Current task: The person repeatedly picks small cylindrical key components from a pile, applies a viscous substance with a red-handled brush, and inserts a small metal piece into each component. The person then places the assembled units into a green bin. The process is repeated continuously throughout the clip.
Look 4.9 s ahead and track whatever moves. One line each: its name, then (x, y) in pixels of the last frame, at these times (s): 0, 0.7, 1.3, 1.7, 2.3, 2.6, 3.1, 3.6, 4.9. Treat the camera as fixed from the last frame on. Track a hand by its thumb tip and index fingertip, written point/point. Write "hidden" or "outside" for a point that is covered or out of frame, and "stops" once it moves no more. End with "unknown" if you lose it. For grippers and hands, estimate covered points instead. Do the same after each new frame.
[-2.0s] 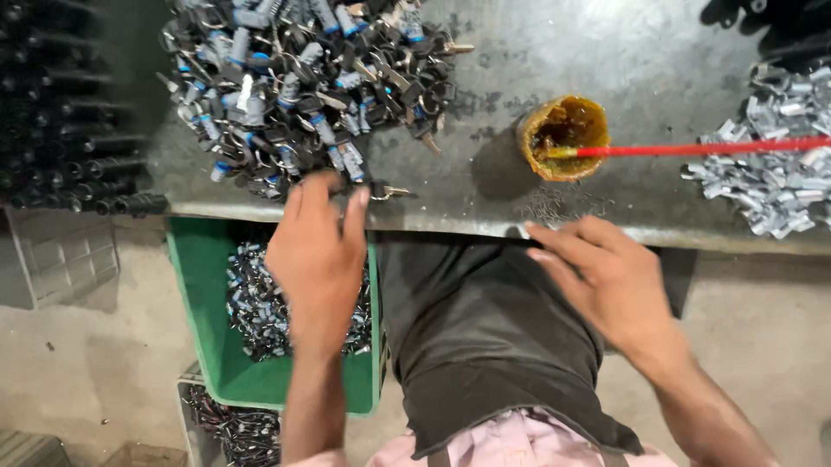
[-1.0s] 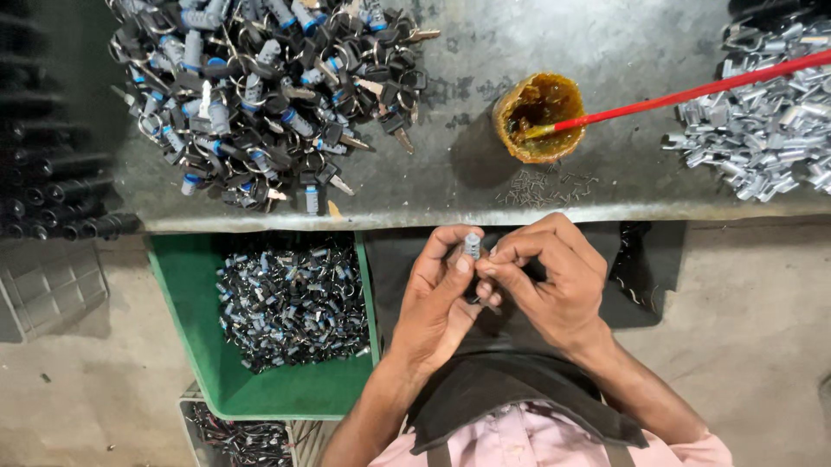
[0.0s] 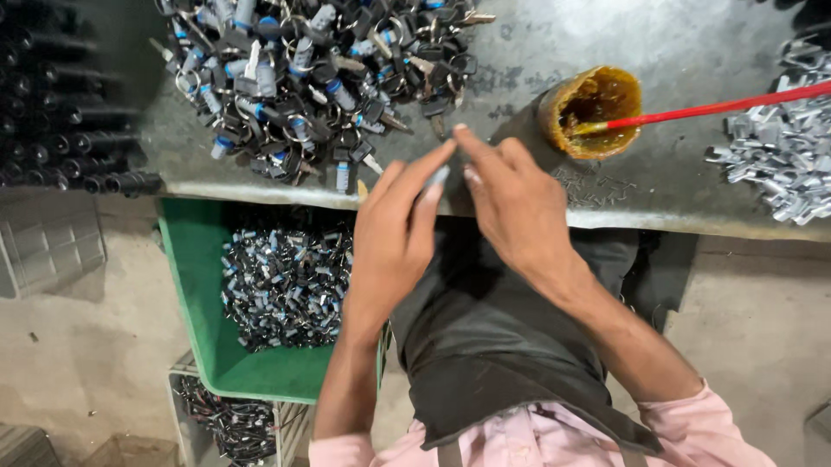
grey lock cylinder with keys: (438, 180) (421, 154) (421, 180) (492, 221) (509, 243) (515, 253) (490, 215) (444, 198) (490, 217)
left hand: (432, 187)/(442, 145) (420, 162)/(425, 130) (425, 192)/(420, 166) (482, 230)/(493, 213) (496, 245)/(516, 236) (504, 258)/(521, 245) (481, 220)/(492, 203) (441, 210)/(446, 190) (479, 236)/(488, 214)
right hand: (468, 172)/(459, 129) (448, 185)/(455, 129) (496, 219)/(495, 210) (505, 234)/(515, 227) (513, 261)/(547, 227) (511, 266)/(539, 234) (509, 227)/(512, 218) (495, 224)/(494, 184) (633, 168)/(699, 108)

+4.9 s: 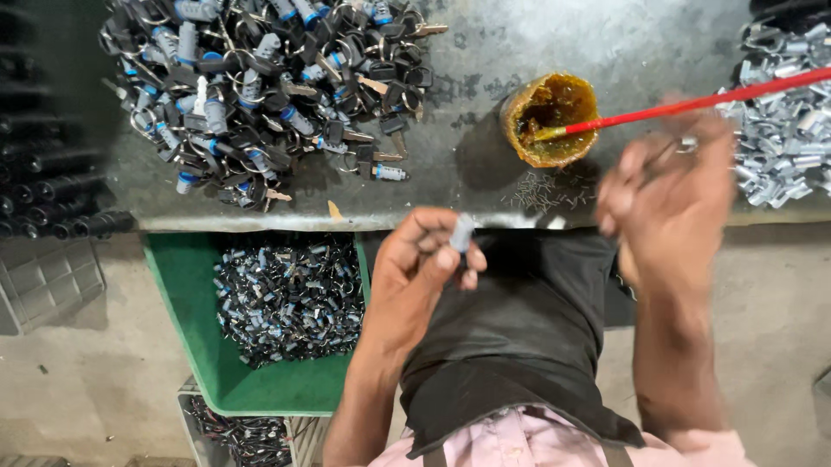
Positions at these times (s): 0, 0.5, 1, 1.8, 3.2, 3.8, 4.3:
red-handled brush: (680, 106) (700, 170) (685, 132) (685, 132) (685, 132) (714, 169) (687, 157)
grey lock cylinder with keys: (461, 235) (489, 173) (441, 281) hidden hidden hidden hidden
grey lock cylinder with keys: (388, 173) (388, 173) (388, 173) (406, 227) (483, 252) (504, 194) (475, 216)
left hand: (449, 255)/(460, 231) (470, 186)/(483, 178) (444, 285)/(461, 260) (400, 231)/(427, 232) (468, 259)/(488, 241) (486, 202)/(494, 192) (470, 225)/(488, 199)
right hand: (597, 180)/(660, 114) (722, 156)/(722, 157) (600, 196)/(604, 163) (512, 234)/(500, 217) (500, 265)/(512, 249) (666, 153)/(677, 139) (648, 176)/(653, 159)

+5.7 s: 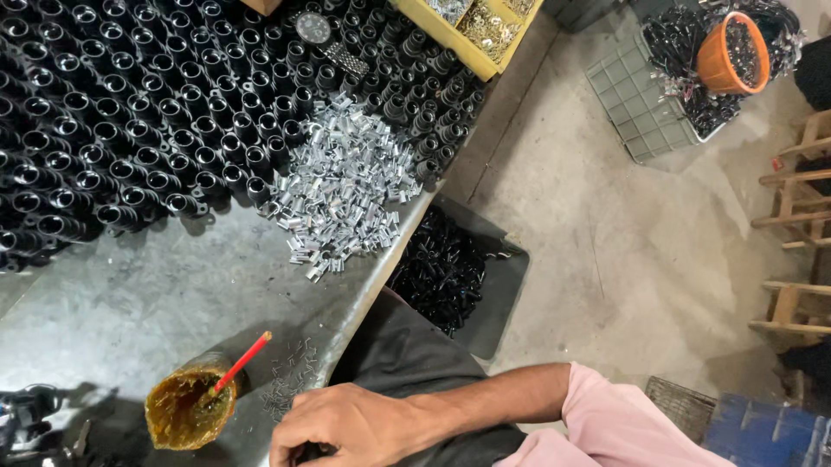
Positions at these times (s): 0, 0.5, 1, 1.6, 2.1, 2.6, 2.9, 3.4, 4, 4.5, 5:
red-handled brush: (240, 365) (240, 365) (240, 365) (240, 365) (240, 365) (240, 365) (240, 365) (240, 365) (240, 365) (241, 339) (274, 328)
grey lock cylinder with keys: hidden hidden hidden (250, 450) outside hidden hidden hidden hidden hidden hidden
grey lock cylinder with keys: hidden hidden hidden hidden hidden hidden hidden outside (286, 456) (258, 460) (211, 439)
right hand: outside/(295, 464) (301, 461)/(308, 448) (301, 449)/(308, 433) (342, 399)/(335, 396) (345, 409)/(341, 401) (347, 390)/(346, 384) (357, 407)/(354, 397) (349, 376)/(359, 379) (301, 453)/(295, 445) (270, 350)/(252, 303) (288, 303)/(293, 298)

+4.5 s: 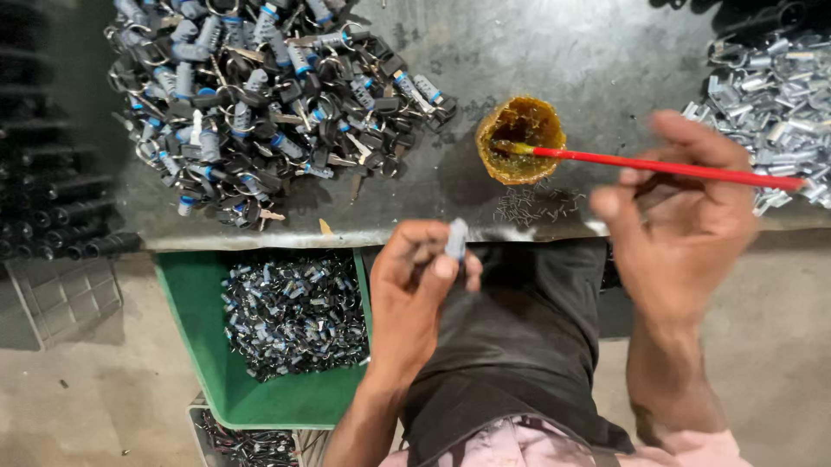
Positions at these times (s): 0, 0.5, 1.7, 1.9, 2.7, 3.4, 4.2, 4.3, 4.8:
red-handled brush: (652, 165) (653, 184) (641, 117) (641, 117) (641, 117) (656, 175) (654, 157) (660, 144) (660, 144)
grey lock cylinder with keys: (456, 243) (458, 190) hidden hidden hidden hidden hidden hidden hidden
grey lock cylinder with keys: (427, 90) (427, 90) (444, 266) (458, 268) (467, 271) (456, 239) hidden hidden hidden
grey lock cylinder with keys: hidden hidden (401, 97) (401, 97) (401, 97) (401, 97) (401, 97) (401, 97) (383, 169)
left hand: (449, 259)/(455, 240) (441, 196)/(461, 188) (431, 269)/(457, 257) (449, 277)/(460, 258) (454, 280)/(466, 268) (439, 248)/(448, 233) (377, 324)/(373, 315) (369, 237)/(380, 218) (385, 186)/(378, 164)
right hand: (589, 188)/(650, 136) (668, 175)/(666, 173) (504, 267)/(500, 251) (480, 283)/(487, 272) (487, 280)/(491, 271) (617, 165)/(619, 154) (594, 182)/(597, 174) (553, 215)/(554, 195) (506, 249)/(501, 223)

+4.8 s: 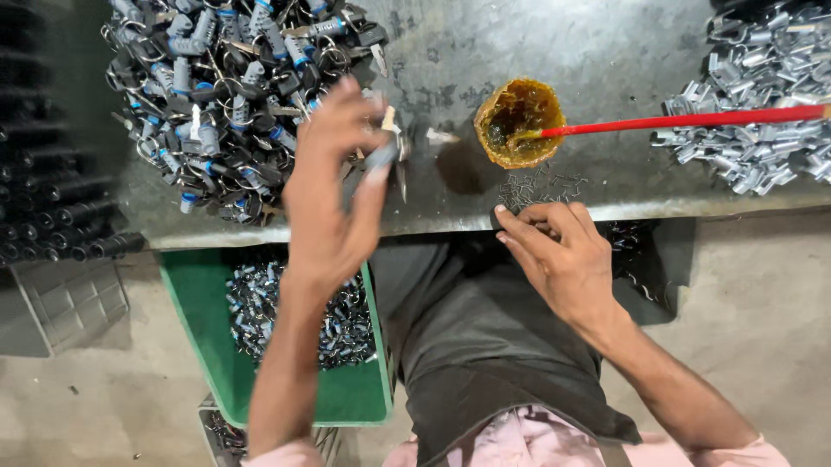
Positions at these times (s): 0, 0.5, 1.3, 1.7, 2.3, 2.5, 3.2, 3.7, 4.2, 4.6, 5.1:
red-handled brush: (675, 122) (675, 122) (675, 122) (664, 158) (645, 102) stops
grey lock cylinder with keys: (379, 158) (458, 247) (481, 280) (474, 181) hidden hidden hidden hidden hidden hidden hidden
grey lock cylinder with keys: hidden hidden hidden hidden (457, 256) (452, 262) (425, 290) (435, 251) (439, 235) (464, 258) (472, 266)
left hand: (382, 176)/(375, 154) (448, 252)/(461, 231) (465, 275)/(487, 261) (448, 197)/(466, 188) (444, 301)/(436, 281) (462, 255)/(467, 239) (425, 289)/(442, 285) (469, 259)/(466, 248) (453, 239)/(462, 208) (459, 276)/(451, 258) (462, 278)/(452, 263)
right hand: (507, 240)/(501, 213) (499, 263)/(507, 255) (512, 274)/(536, 215) (664, 153)/(669, 145) (562, 199)/(567, 177) (545, 250)/(542, 230) (488, 239)/(461, 216) (493, 256)/(495, 244) (491, 250)/(494, 240) (476, 273)/(485, 264) (489, 278)/(495, 268)

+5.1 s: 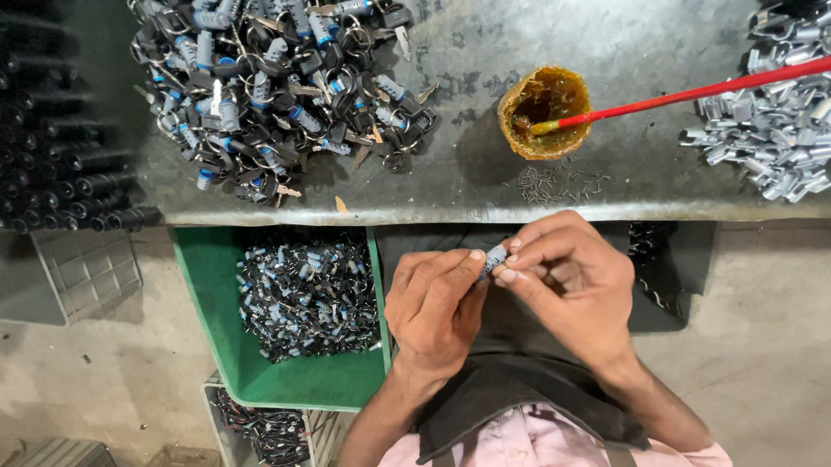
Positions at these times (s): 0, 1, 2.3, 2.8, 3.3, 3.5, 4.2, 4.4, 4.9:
red-handled brush: (680, 96) (678, 193) (719, 66) stops
grey lock cylinder with keys: (493, 259) (477, 171) hidden hidden hidden hidden hidden hidden hidden
grey and blue lock cylinder: hidden hidden (375, 164) (449, 239) (639, 219) (606, 239) (535, 278) (571, 281) outside
black-headed keys on ring: hidden hidden hidden hidden hidden (359, 118) (390, 72) outside outside
left hand: (481, 271)/(474, 255) (475, 195)/(458, 177) (372, 174)/(360, 152) (432, 246)/(427, 229) (402, 141)/(394, 111) (356, 119)/(358, 108) (369, 56)/(380, 43) outside outside
right hand: (508, 273)/(516, 263) (693, 195)/(699, 196) (476, 235)/(471, 192) (483, 256)/(486, 249) (666, 233)/(660, 232) (629, 248)/(622, 249) (555, 280)/(551, 283) (592, 283)/(580, 284) outside

